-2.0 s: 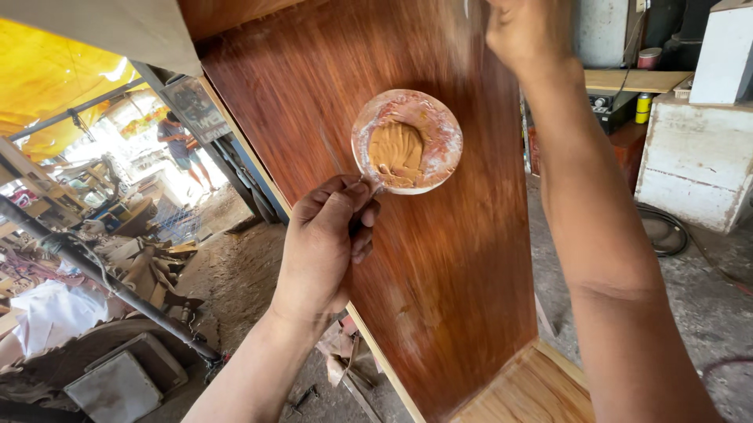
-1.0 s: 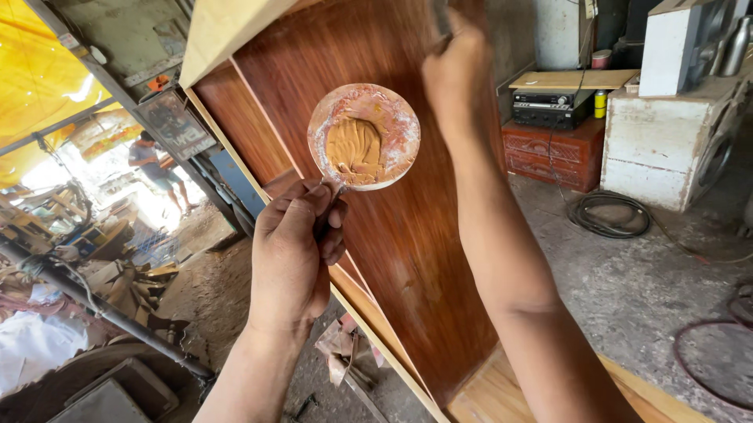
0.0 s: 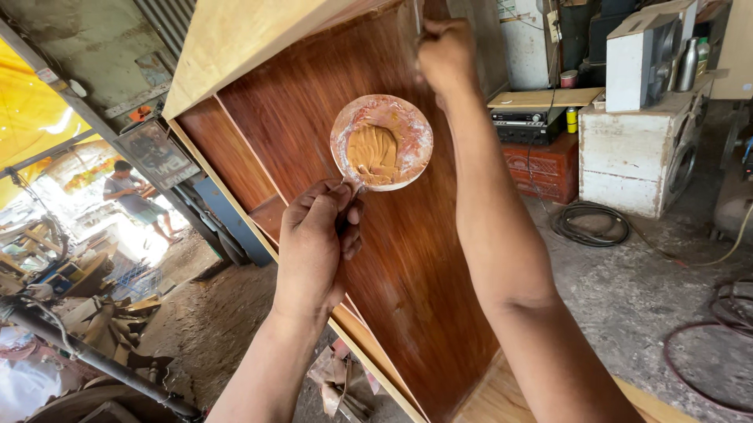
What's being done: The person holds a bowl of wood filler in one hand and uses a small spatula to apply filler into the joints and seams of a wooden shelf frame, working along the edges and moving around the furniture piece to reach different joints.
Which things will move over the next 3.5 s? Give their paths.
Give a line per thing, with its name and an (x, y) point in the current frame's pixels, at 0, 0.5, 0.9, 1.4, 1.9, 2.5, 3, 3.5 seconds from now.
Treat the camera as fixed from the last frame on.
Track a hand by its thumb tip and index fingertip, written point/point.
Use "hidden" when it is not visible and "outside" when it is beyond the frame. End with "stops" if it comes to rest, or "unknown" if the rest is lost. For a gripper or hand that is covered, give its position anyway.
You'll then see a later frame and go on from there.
small round bowl of wood filler with handle: (381, 143) (374, 157) (351, 162) (352, 166) (364, 169) (383, 180) (388, 186) (412, 179)
small metal spatula with black handle: (426, 28) (437, 39) (417, 20) (415, 28) (436, 60) (435, 58) (425, 71) (470, 67)
left hand: (338, 190)/(353, 193) (330, 204)/(344, 208) (308, 207)/(321, 213) (310, 212)/(322, 218) (327, 214)/(340, 218) (350, 218)/(360, 221) (362, 221)/(369, 225) (386, 210)/(395, 216)
right hand: (426, 36)/(426, 12) (428, 51)/(434, 24) (406, 33)/(398, 29) (407, 41)/(410, 23) (430, 50)/(428, 30) (430, 68)/(426, 52) (425, 75)/(427, 58) (468, 64)/(458, 49)

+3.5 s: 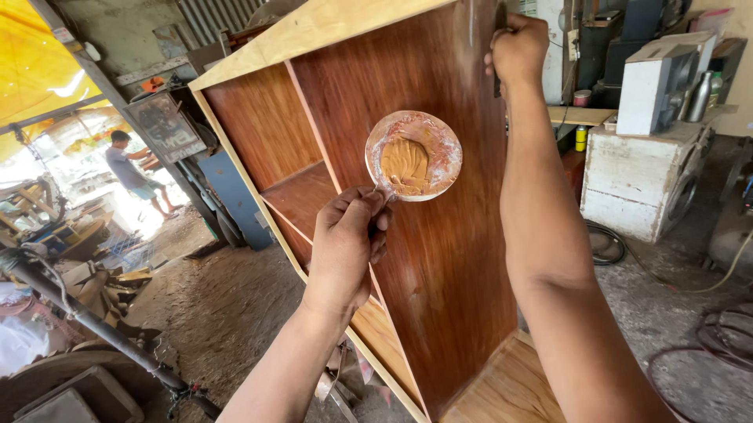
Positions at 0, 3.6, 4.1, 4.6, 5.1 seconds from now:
small round bowl of wood filler with handle: (413, 156) (321, 113) (311, 94) (303, 89) (291, 87)
small metal spatula with black handle: (499, 35) hidden outside outside outside
left hand: (374, 195)/(384, 205) (286, 171)/(301, 174) (277, 159)/(292, 158) (265, 156)/(281, 158) (258, 154)/(271, 158)

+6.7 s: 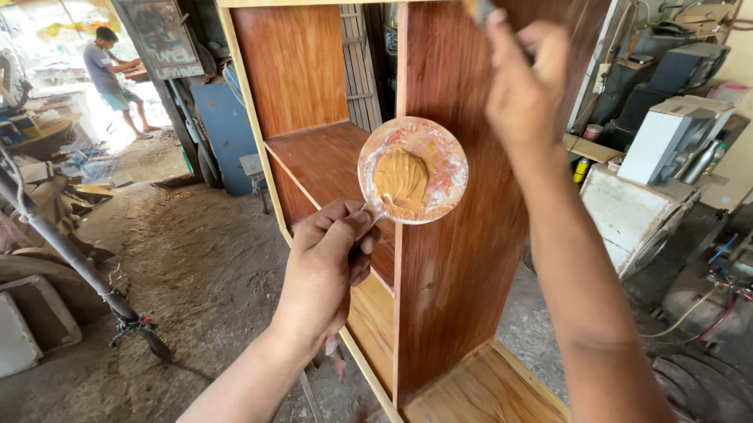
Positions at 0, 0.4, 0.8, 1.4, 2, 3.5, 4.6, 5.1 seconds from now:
small round bowl of wood filler with handle: (413, 170) (392, 179) (366, 180) (359, 183) (317, 197) (322, 379) (340, 365) (395, 281)
small metal spatula with black handle: (491, 19) (628, 39) (523, 53) (598, 30) (469, 15) (362, 399) (343, 400) (451, 271)
left hand: (361, 217)/(374, 223) (347, 223)/(355, 234) (321, 229)/(330, 237) (313, 233)/(326, 240) (275, 255)/(292, 256) (287, 417)/(295, 410) (308, 396)/(314, 401) (348, 313)/(362, 314)
right hand: (514, 57)/(502, 31) (633, 32)/(645, 32) (541, 69)/(542, 35) (599, 40)/(588, 21) (487, 47)/(470, 14) outside/(374, 404) outside/(355, 403) (476, 295)/(472, 283)

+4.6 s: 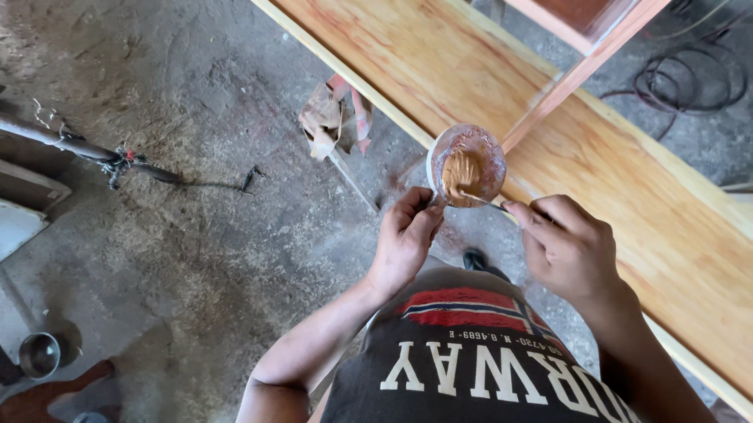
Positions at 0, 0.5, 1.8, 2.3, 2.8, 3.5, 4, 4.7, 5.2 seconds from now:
small round bowl of wood filler with handle: (466, 166) (673, 23) outside hidden hidden hidden hidden hidden hidden
small metal spatula with black handle: (488, 203) outside hidden hidden hidden hidden hidden hidden hidden
left hand: (438, 208)/(443, 210) (568, 106)/(585, 101) outside outside outside outside outside outside outside
right hand: (528, 220)/(511, 205) outside unknown

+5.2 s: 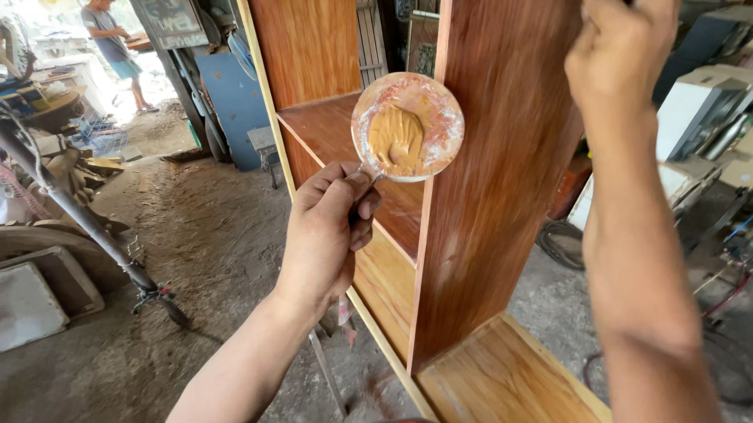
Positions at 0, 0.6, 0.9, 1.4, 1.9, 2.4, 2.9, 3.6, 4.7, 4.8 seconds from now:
small round bowl of wood filler with handle: (407, 127) (364, 118) (383, 122) (383, 131) (403, 137) (395, 134) (414, 137) (405, 138) (340, 143) (341, 140)
small metal spatula with black handle: hidden (473, 31) (488, 33) (535, 26) outside outside outside outside (480, 13) (460, 18)
left hand: (358, 176)/(369, 179) (313, 177)/(328, 180) (333, 181)/(347, 181) (333, 187)/(345, 191) (352, 187)/(364, 188) (351, 185)/(363, 186) (361, 187)/(374, 188) (359, 185)/(371, 188) (294, 202)/(313, 198) (293, 200)/(308, 200)
right hand: (598, 25)/outside (483, 45)/(502, 3) (493, 46)/(510, 3) (535, 46)/(549, 4) outside (564, 18)/outside (582, 21)/outside (584, 9)/outside (481, 56)/(500, 12) (481, 49)/(498, 2)

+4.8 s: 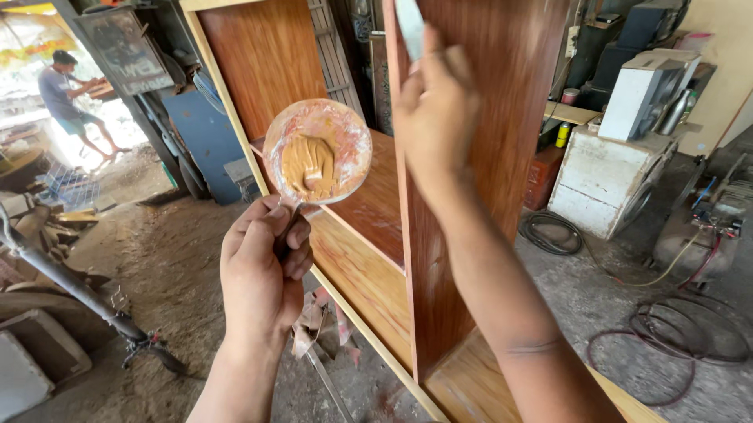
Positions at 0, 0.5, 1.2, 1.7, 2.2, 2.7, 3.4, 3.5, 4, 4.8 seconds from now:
small round bowl of wood filler with handle: (318, 152) (337, 154) (377, 187) (383, 198) (373, 233) (381, 240) (364, 190) (365, 189) (362, 192) (354, 200)
small metal spatula with black handle: (411, 32) (485, 22) (456, 81) (435, 124) (418, 230) (427, 247) (469, 10) outside (461, 38) (485, 29)
left hand: (280, 212)/(295, 211) (300, 213)/(313, 212) (344, 229)/(352, 230) (354, 240)/(364, 242) (347, 277)/(356, 278) (351, 282)/(363, 280) (330, 245)/(344, 237) (332, 245)/(346, 238) (327, 248)/(343, 239) (324, 250)/(338, 243)
right hand: (433, 56)/(441, 14) (486, 45)/(487, 12) (464, 2)/(467, 12) (468, 129)/(454, 118) (447, 250)/(421, 230) (471, 272)/(437, 247) (531, 27)/(483, 16) (535, 7)/outside (479, 63)/(476, 22) (492, 55)/(487, 13)

